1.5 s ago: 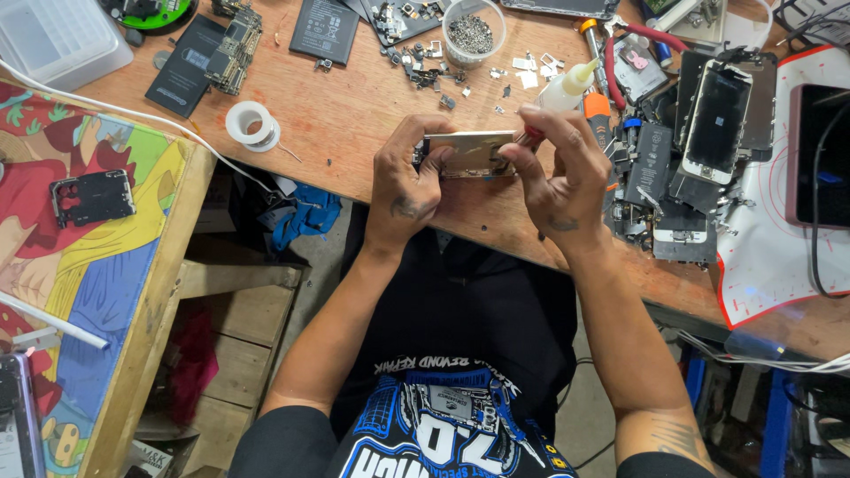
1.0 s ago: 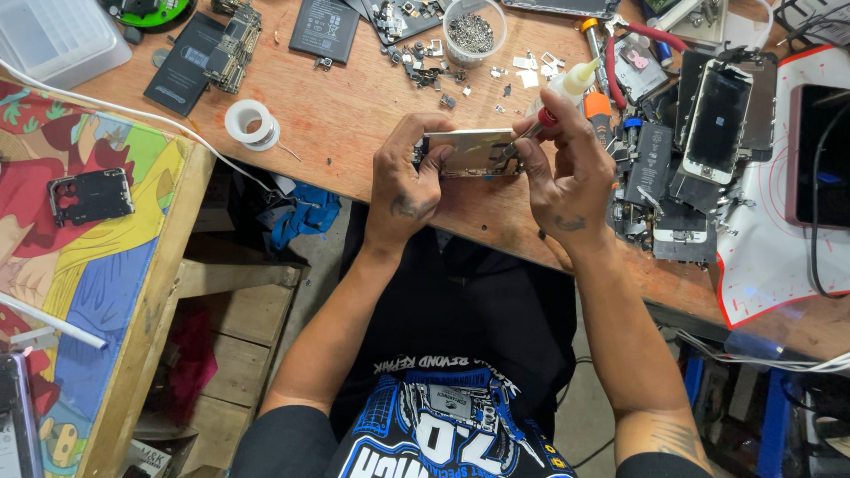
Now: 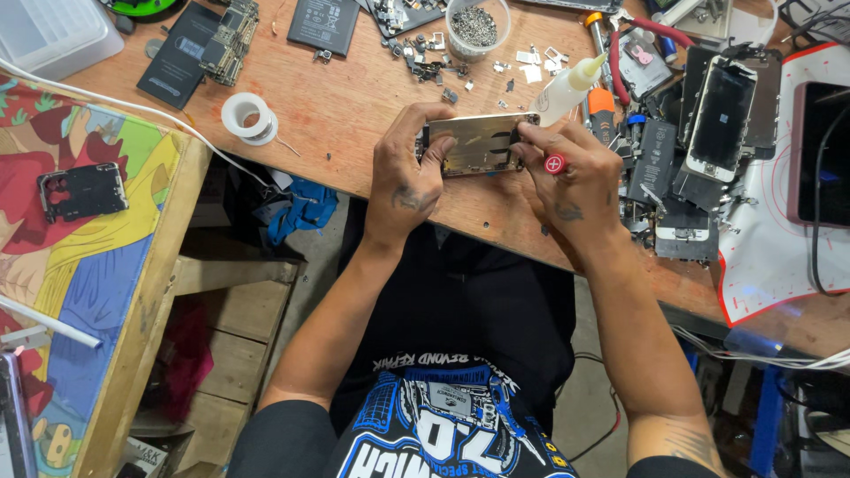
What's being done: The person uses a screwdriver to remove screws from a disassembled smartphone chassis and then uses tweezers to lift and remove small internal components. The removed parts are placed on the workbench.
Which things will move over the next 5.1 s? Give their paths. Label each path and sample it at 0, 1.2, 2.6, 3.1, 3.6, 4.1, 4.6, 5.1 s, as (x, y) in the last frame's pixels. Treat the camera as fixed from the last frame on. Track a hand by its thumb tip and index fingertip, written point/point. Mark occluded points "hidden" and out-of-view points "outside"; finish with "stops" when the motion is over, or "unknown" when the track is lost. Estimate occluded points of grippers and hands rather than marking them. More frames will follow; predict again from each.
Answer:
gold smartphone chassis: (478, 145) (475, 143) (460, 127) (465, 137) (468, 145) (406, 114) stops
red-capped precision screwdriver: (552, 167) (586, 154) (605, 180) (579, 189) (583, 189) (505, 141) (485, 125) (504, 173)
left hand: (453, 136)/(452, 113) (444, 145)/(452, 113) (459, 173)/(438, 109) (443, 149)/(447, 99) (428, 165)/(454, 145) (384, 122)/(375, 99) (382, 121)/(380, 101) (382, 122)/(383, 104)
right hand: (516, 148)/(522, 123) (549, 138)/(555, 138) (579, 169)/(585, 156) (551, 176)/(557, 165) (552, 175)/(558, 162) (491, 137)/(490, 121) (481, 121)/(482, 123) (494, 172)/(486, 169)

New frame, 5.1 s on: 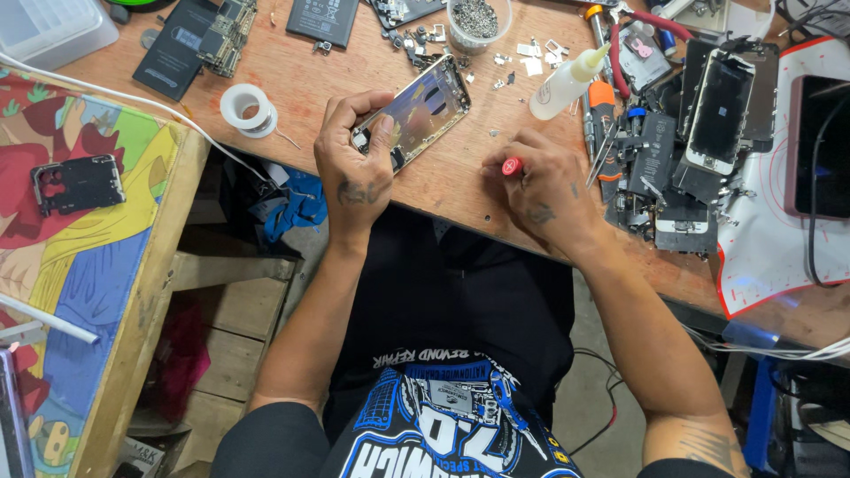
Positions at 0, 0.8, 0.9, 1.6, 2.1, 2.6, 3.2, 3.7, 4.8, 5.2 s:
gold smartphone chassis: (413, 114) (415, 115) (416, 117) (418, 117) (463, 166) (477, 168) (467, 163) (462, 149) (462, 174) (458, 171)
red-capped precision screwdriver: (509, 170) (479, 15) outside (485, 5) (537, 98) (561, 137) (526, 189) (545, 180) (558, 130) (539, 135)
left hand: (388, 117)/(389, 98) (388, 119)/(384, 92) (387, 120)/(384, 94) (384, 118)/(389, 100) (445, 130)/(450, 124) (426, 166)/(422, 157) (462, 212)/(444, 172) (502, 203)/(442, 129) (477, 170)/(484, 155) (478, 168)/(487, 154)
right hand: (498, 169)/(490, 166) (486, 42)/(490, 12) (484, 2)/(491, 5) (490, 20)/(493, 23) (500, 92)/(501, 100) (528, 131)/(530, 137) (506, 188)/(523, 184) (534, 181)/(547, 192) (523, 142)/(577, 92) (510, 145)/(554, 101)

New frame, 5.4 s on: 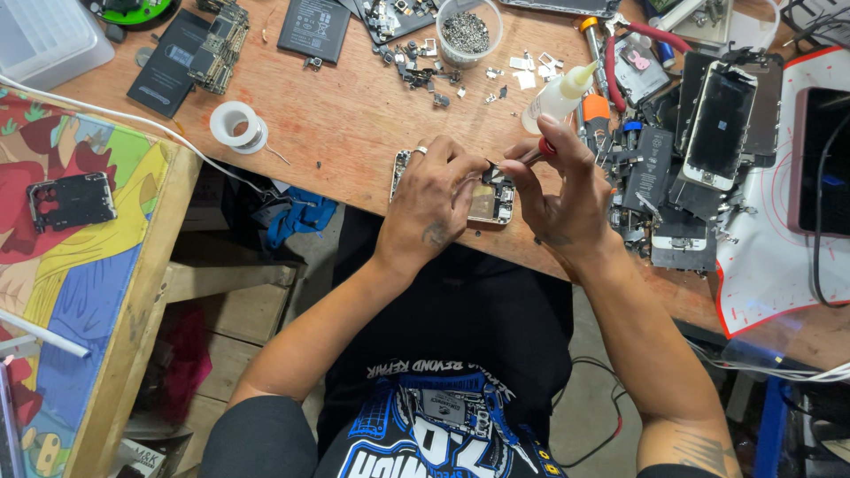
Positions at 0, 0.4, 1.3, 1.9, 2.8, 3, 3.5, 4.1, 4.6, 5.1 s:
right hand: (505, 162)/(547, 121) (506, 164)/(546, 123) (508, 162)/(546, 123) (510, 164)/(550, 123) (520, 160)/(552, 109) (524, 157)/(558, 108) (518, 162)/(544, 119) (508, 169)/(533, 123) (517, 158)/(544, 117) (513, 155)/(539, 112)

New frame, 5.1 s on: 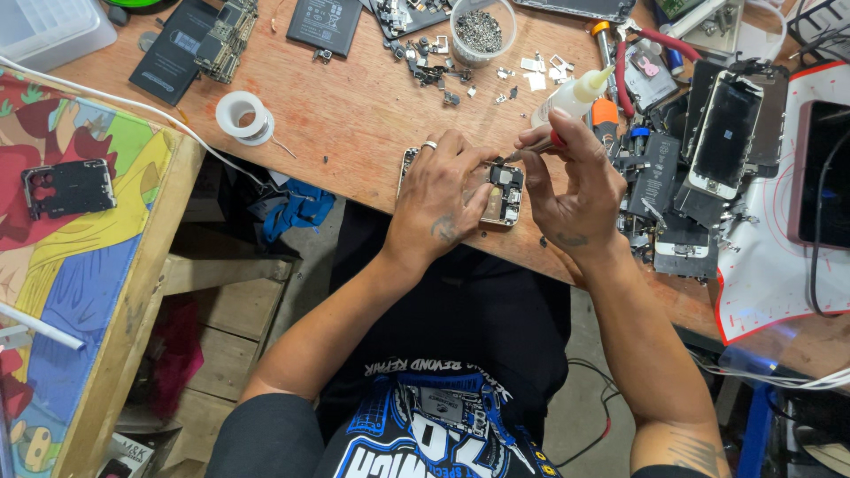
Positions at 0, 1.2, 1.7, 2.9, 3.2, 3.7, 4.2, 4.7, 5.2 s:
right hand: (525, 154)/(556, 112) (519, 142)/(538, 97) (510, 162)/(533, 118) (515, 163)/(554, 107) (524, 150)/(562, 95) (509, 161)/(547, 114) (516, 150)/(549, 103) (525, 150)/(558, 99) (529, 145)/(570, 92)

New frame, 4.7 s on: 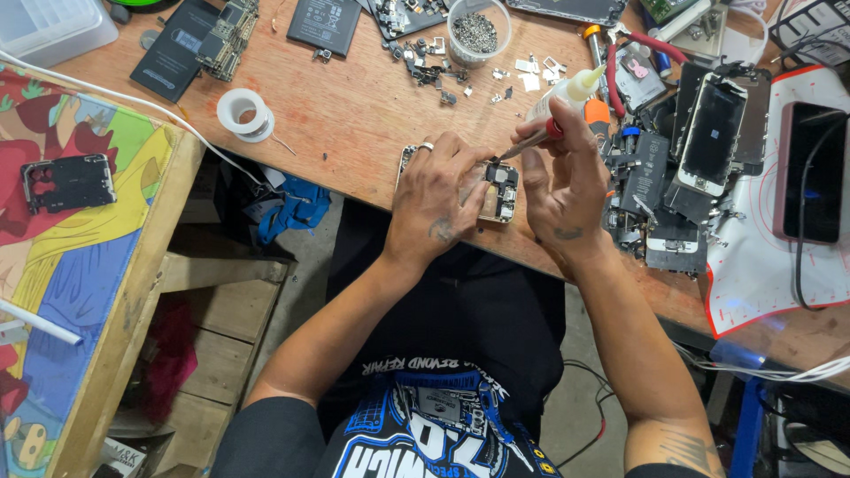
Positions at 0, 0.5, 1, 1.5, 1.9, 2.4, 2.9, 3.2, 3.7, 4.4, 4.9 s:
red-capped precision screwdriver: (534, 138) (538, 133) (544, 131) (543, 131) (553, 125) (552, 127) (565, 128) (568, 138) (563, 139) (550, 150) (554, 151)
left hand: (486, 189)/(487, 151) (487, 188)/(487, 153) (484, 186)/(487, 151) (479, 176)/(476, 165) (481, 175)/(486, 161) (483, 174)/(489, 157) (486, 182)/(490, 156) (487, 183)/(483, 171) stops
right hand: (520, 149)/(553, 98) (524, 144)/(564, 91) (525, 147)/(573, 100) (523, 145)/(566, 101) (531, 136)/(582, 88) (525, 141)/(575, 97) (540, 134)/(595, 93) (547, 142)/(602, 98) (542, 145)/(586, 104) (530, 155)/(561, 115) (533, 154)/(561, 121)

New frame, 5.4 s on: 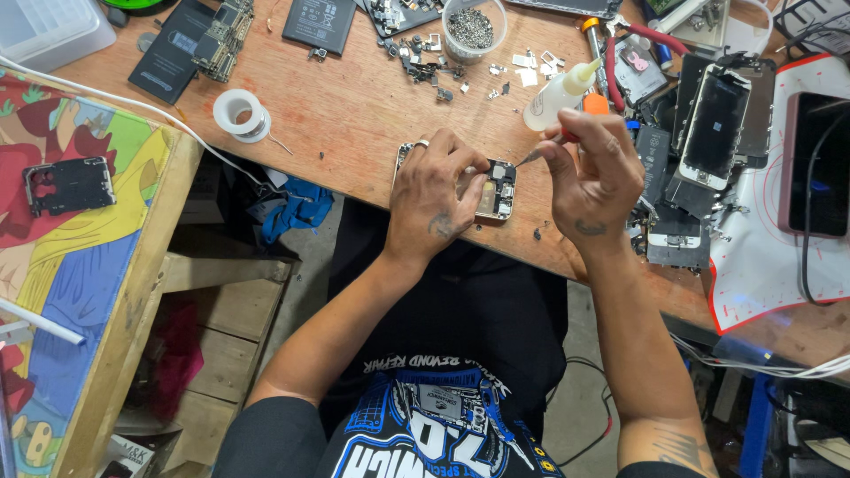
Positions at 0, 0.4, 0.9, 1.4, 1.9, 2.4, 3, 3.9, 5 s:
red-capped precision screwdriver: (551, 143) (552, 145) (556, 137) (557, 135) (557, 139) (555, 139) (563, 137) (552, 149) (536, 160)
right hand: (538, 144)/(560, 109) (536, 146)/(566, 108) (547, 135)/(578, 89) (556, 143)/(579, 101) (539, 145)/(574, 97) (534, 144)/(572, 97) (554, 139)/(588, 96) (546, 149)/(569, 112) (528, 163)/(553, 125)

